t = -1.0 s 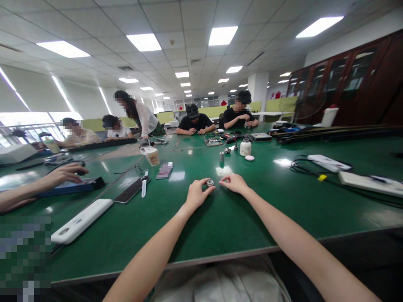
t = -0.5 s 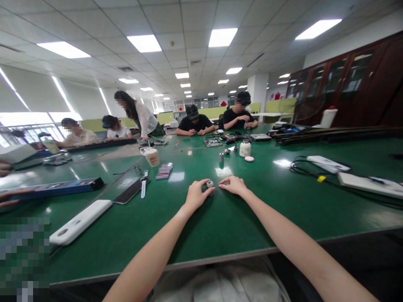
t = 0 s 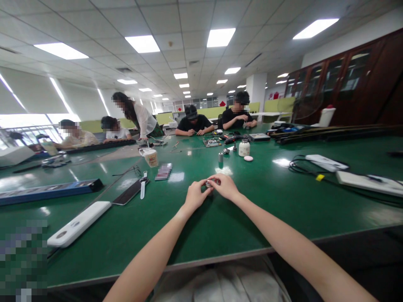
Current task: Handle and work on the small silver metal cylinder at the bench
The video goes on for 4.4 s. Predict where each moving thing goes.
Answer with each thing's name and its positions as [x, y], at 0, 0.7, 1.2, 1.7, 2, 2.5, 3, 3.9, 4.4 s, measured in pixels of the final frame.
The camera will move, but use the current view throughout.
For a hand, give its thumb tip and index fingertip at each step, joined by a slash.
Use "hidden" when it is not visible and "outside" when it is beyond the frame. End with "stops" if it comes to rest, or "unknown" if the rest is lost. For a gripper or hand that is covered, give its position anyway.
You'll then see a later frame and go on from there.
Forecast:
left hand: [211, 188]/[211, 181] [211, 187]/[210, 181] [212, 187]/[211, 180] [212, 186]/[213, 182] [212, 185]/[213, 181] [201, 188]/[203, 186] [202, 188]/[204, 186] [208, 181]/[210, 177] [202, 179]/[205, 177]

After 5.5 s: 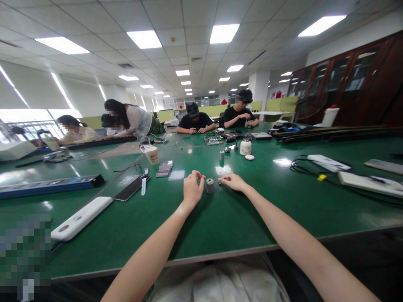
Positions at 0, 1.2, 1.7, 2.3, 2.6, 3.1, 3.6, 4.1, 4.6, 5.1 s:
left hand: [203, 177]/[203, 176] [209, 178]/[207, 173] [202, 174]/[202, 173] [197, 183]/[196, 182] [208, 177]/[208, 176] [210, 179]/[212, 177] [214, 188]/[211, 178] stops
right hand: [219, 180]/[220, 181] [217, 174]/[211, 169] [222, 174]/[219, 180] [222, 174]/[221, 182] [221, 175]/[222, 182] [218, 176]/[219, 184] [213, 178]/[210, 177] [214, 173]/[214, 181] [210, 179]/[210, 180] [219, 183]/[220, 183]

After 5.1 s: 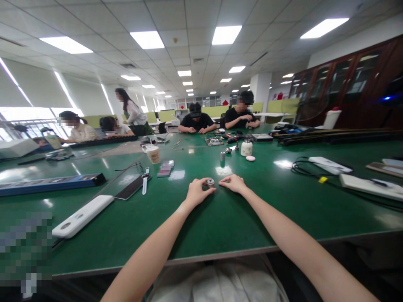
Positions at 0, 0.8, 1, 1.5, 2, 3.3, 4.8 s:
left hand: [215, 189]/[212, 180] [214, 190]/[211, 179] [214, 189]/[212, 179] [215, 190]/[212, 180] [211, 180]/[211, 180] [210, 179]/[210, 178] [215, 190]/[212, 183]
right hand: [220, 183]/[221, 183] [212, 177]/[210, 177] [212, 178]/[210, 178] [215, 172]/[215, 181] [219, 174]/[221, 184] [216, 176]/[219, 186] [214, 173]/[214, 174]

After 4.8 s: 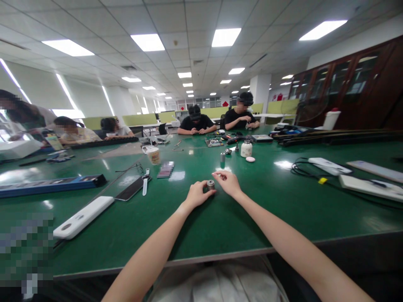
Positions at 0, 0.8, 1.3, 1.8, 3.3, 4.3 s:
right hand: [214, 174]/[213, 175] [218, 186]/[218, 185] [219, 185]/[218, 185] [208, 181]/[206, 181] [214, 178]/[209, 179] [213, 186]/[208, 184]

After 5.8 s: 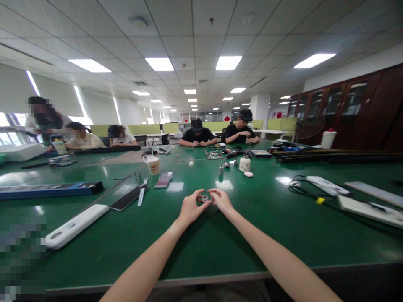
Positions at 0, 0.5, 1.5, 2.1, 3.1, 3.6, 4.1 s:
left hand: [209, 202]/[206, 192] [209, 206]/[208, 199] [210, 207]/[208, 197] [211, 209]/[210, 201] [211, 208]/[208, 197] [208, 199]/[207, 195] [204, 195]/[205, 195]
right hand: [211, 194]/[207, 192] [206, 193]/[205, 193] [212, 192]/[212, 192] [205, 196]/[204, 196] [205, 194]/[209, 199] stops

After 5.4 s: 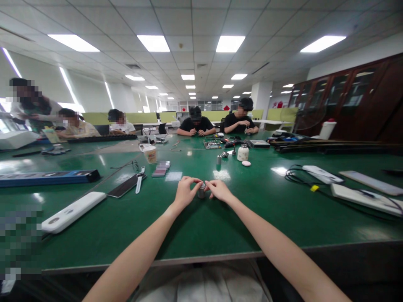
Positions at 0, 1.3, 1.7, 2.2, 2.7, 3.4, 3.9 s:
left hand: [201, 183]/[202, 183] [204, 191]/[206, 184] stops
right hand: [205, 182]/[204, 191] [202, 184]/[201, 184] [209, 184]/[209, 184] [209, 192]/[209, 191] [204, 183]/[203, 182] stops

